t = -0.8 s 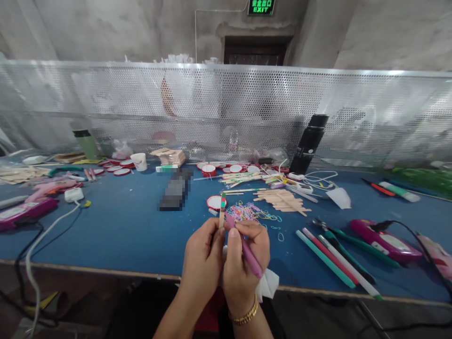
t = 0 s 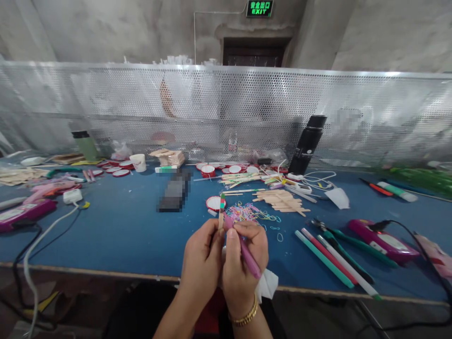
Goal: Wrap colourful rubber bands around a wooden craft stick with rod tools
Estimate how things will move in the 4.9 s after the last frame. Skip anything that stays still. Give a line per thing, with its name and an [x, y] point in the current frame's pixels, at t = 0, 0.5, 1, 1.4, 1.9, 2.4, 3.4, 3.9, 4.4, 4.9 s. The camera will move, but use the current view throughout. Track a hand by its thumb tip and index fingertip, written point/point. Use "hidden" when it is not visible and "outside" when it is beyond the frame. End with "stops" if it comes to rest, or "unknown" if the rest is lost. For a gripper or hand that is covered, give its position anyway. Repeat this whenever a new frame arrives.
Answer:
pink-purple marker pen: [243, 249] [242, 247] [243, 248] [242, 246] [244, 247] [244, 247] [246, 249] [243, 249] [243, 247] [249, 241]
right hand: [236, 231]/[234, 232] [235, 231]/[233, 233] [236, 231]/[233, 233] [235, 231]/[232, 234] [237, 230]/[234, 234] [238, 230]/[235, 234] [239, 231]/[235, 234] [237, 231]/[233, 234] [237, 231]/[234, 235] [242, 227]/[239, 223]

